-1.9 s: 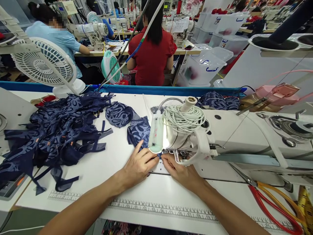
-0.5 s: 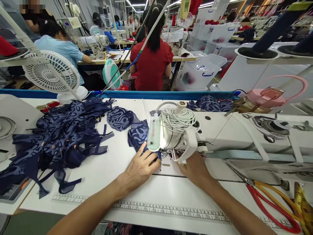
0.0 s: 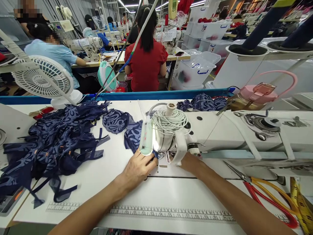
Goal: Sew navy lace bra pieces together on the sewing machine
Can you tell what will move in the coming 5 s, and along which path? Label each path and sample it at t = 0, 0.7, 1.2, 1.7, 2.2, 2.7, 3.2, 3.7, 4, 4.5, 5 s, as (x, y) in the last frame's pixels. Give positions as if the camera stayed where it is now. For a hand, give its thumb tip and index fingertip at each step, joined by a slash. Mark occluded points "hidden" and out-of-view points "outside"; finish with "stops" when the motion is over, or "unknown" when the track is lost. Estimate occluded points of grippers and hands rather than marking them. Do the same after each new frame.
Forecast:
navy lace bra: (134, 136) (133, 136) (131, 133) (131, 134) (125, 136) (130, 209) (149, 218) (164, 219) (165, 222) (154, 212) (143, 234)
left hand: (150, 160)/(157, 161) (148, 158)/(155, 161) (146, 159)/(154, 159) (147, 159)/(155, 157) (131, 148)/(134, 152) (132, 197)/(141, 195) (158, 210)/(158, 198) (161, 204)/(159, 197) (163, 209)/(161, 200) (142, 186)/(148, 184) (130, 226)/(137, 219)

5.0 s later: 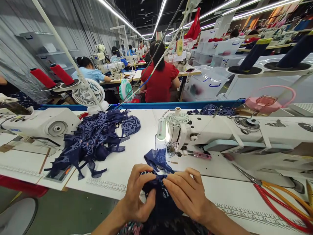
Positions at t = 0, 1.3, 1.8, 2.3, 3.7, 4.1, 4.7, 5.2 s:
navy lace bra: (160, 189) (159, 193) (159, 193) (150, 204) (153, 173) (152, 173) (158, 169) (161, 166)
left hand: (151, 186)/(157, 177) (149, 169)/(150, 174) (150, 169)/(151, 175) (139, 178)/(141, 183) (162, 170)/(166, 163) (162, 170)/(166, 163) (165, 163)/(170, 158) (165, 160)/(169, 157)
right hand: (171, 183)/(165, 182) (166, 170)/(159, 169) (163, 176)/(164, 178) (153, 188)/(151, 190) (174, 167)/(166, 160) (171, 154)/(164, 153) (182, 160)/(171, 155) (184, 164)/(170, 158)

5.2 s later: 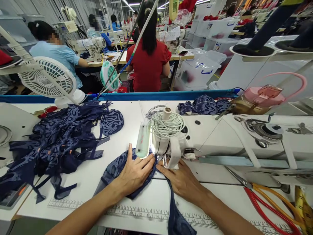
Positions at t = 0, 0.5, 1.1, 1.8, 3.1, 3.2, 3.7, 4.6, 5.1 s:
navy lace bra: (144, 176) (143, 175) (150, 168) (153, 164) (153, 165) (153, 165) (153, 163) (151, 161) (149, 158)
left hand: (150, 168)/(155, 163) (153, 175)/(155, 165) (141, 171)/(151, 169) (142, 171)/(157, 168) (146, 163)/(155, 162) (146, 165)/(155, 164) (149, 170)/(157, 169) (146, 169)/(156, 168) (149, 167)/(156, 165)
right hand: (171, 172)/(156, 165) (165, 184)/(162, 172) (183, 196)/(167, 192) (174, 178)/(159, 176) (173, 183)/(156, 174) (173, 183)/(156, 175) (171, 183)/(156, 179) (173, 184)/(156, 178) (173, 181)/(156, 174)

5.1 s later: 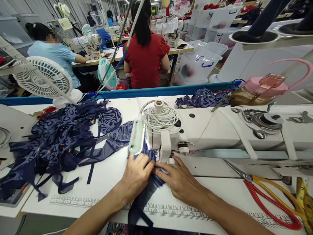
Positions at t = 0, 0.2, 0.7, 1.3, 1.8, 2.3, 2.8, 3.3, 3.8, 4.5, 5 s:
navy lace bra: (147, 155) (146, 155) (141, 149) (137, 150) (131, 144) (129, 143) (126, 141) (125, 142) (125, 141) (125, 139) (122, 139)
left hand: (147, 163)/(154, 161) (145, 163)/(153, 162) (151, 162)/(157, 157) (148, 167)/(155, 165) (146, 160)/(154, 158) (147, 161)/(154, 158) (147, 160)/(154, 159) (150, 158)/(154, 159) (148, 163)/(157, 158) (143, 162)/(153, 157) (141, 152)/(148, 151)
right hand: (172, 176)/(154, 170) (171, 178)/(154, 173) (171, 175)/(155, 169) (171, 176)/(155, 174) (170, 175)/(154, 167) (170, 175)/(154, 166) (168, 173)/(154, 165) (168, 174)/(154, 165) (171, 165)/(161, 167) (170, 167)/(155, 158) (167, 163)/(164, 167)

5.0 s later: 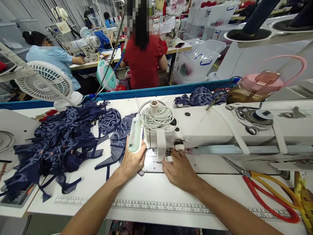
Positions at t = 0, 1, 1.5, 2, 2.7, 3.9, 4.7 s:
navy lace bra: (122, 139) (115, 158) (114, 164) (71, 193) (132, 184) (130, 164) (105, 218)
left hand: (141, 151)/(148, 150) (111, 180)/(121, 177) (119, 190)/(118, 179) (35, 180)/(39, 168) (155, 167)/(152, 149) (149, 153)/(146, 142) outside
right hand: (166, 161)/(163, 165) (127, 173)/(110, 164) (126, 170)/(103, 166) (113, 190)/(107, 186) (158, 183)/(154, 177) (157, 182)/(151, 170) (114, 166)/(109, 162)

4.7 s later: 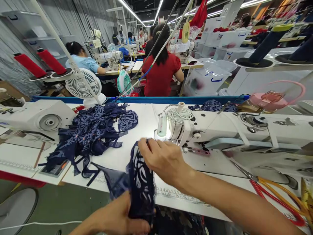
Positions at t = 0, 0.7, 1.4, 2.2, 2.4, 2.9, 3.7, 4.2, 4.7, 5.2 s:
navy lace bra: (138, 183) (139, 145) (145, 137) (147, 135) (147, 135) (143, 137) (137, 165) (168, 174) (177, 199) (182, 161)
left hand: (150, 215)/(152, 206) (162, 163)/(164, 152) (165, 155)/(167, 151) (162, 152)/(168, 149) (162, 152)/(166, 151) (154, 156)/(164, 152) (137, 155)/(131, 163) (168, 168)/(160, 176) (172, 215)/(170, 225) (140, 165)/(147, 163)
right hand: (149, 145)/(143, 143) (165, 186)/(157, 179) (168, 184)/(162, 171) (171, 179)/(163, 167) (171, 180)/(164, 168) (174, 176)/(166, 170) (175, 184)/(166, 181) (170, 183)/(164, 184) outside/(166, 213) (237, 176)/(221, 170)

